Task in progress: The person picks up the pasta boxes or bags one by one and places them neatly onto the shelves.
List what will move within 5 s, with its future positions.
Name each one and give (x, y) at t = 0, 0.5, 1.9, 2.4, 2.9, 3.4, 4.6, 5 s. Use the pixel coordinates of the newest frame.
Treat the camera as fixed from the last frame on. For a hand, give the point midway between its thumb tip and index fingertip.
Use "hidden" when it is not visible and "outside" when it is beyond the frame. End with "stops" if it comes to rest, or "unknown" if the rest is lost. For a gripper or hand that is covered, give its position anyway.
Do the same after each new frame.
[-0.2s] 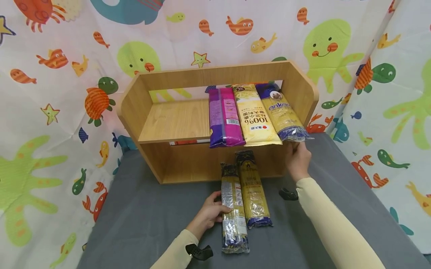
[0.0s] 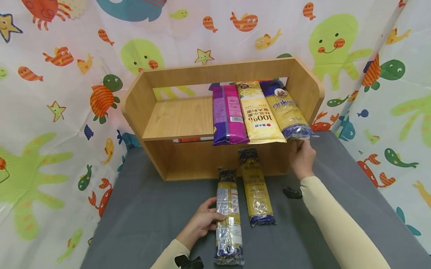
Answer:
clear spaghetti bag with white label: (228, 214) (207, 217) (186, 151) (196, 136) (197, 128) (199, 121) stops
left hand: (223, 206) (203, 209) (182, 143) (193, 130) (195, 121) (193, 114) (191, 134) (198, 138)

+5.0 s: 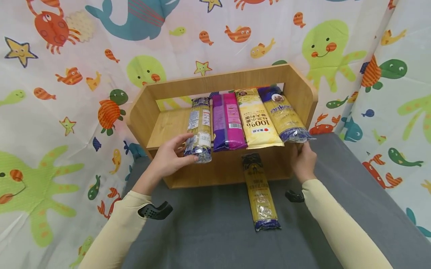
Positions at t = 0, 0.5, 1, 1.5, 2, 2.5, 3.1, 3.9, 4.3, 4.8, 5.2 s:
left hand: (198, 145) (204, 147) (204, 144) (187, 159) (181, 182) (191, 157) (203, 145) (190, 144) (205, 177) (241, 187) (248, 187)

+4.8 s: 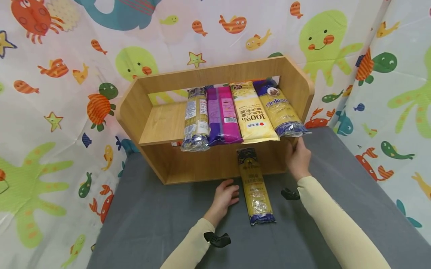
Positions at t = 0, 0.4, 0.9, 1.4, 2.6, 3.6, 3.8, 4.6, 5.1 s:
yellow spaghetti bag with navy ends: (255, 187) (255, 187) (257, 187) (261, 186) (261, 193) (182, 221) (163, 217) (164, 134) (166, 131)
left hand: (237, 182) (243, 182) (249, 183) (256, 182) (253, 187) (177, 215) (159, 207) (161, 128) (166, 125)

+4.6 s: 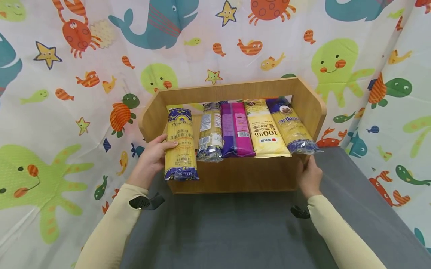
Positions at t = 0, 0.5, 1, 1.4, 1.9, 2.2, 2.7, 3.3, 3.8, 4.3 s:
yellow spaghetti bag with navy ends: (181, 143) (182, 140) (185, 136) (187, 132) stops
left hand: (178, 137) (182, 134) (185, 129) (187, 126) (188, 125) (189, 125) (180, 127) (183, 151) (190, 150) (189, 150)

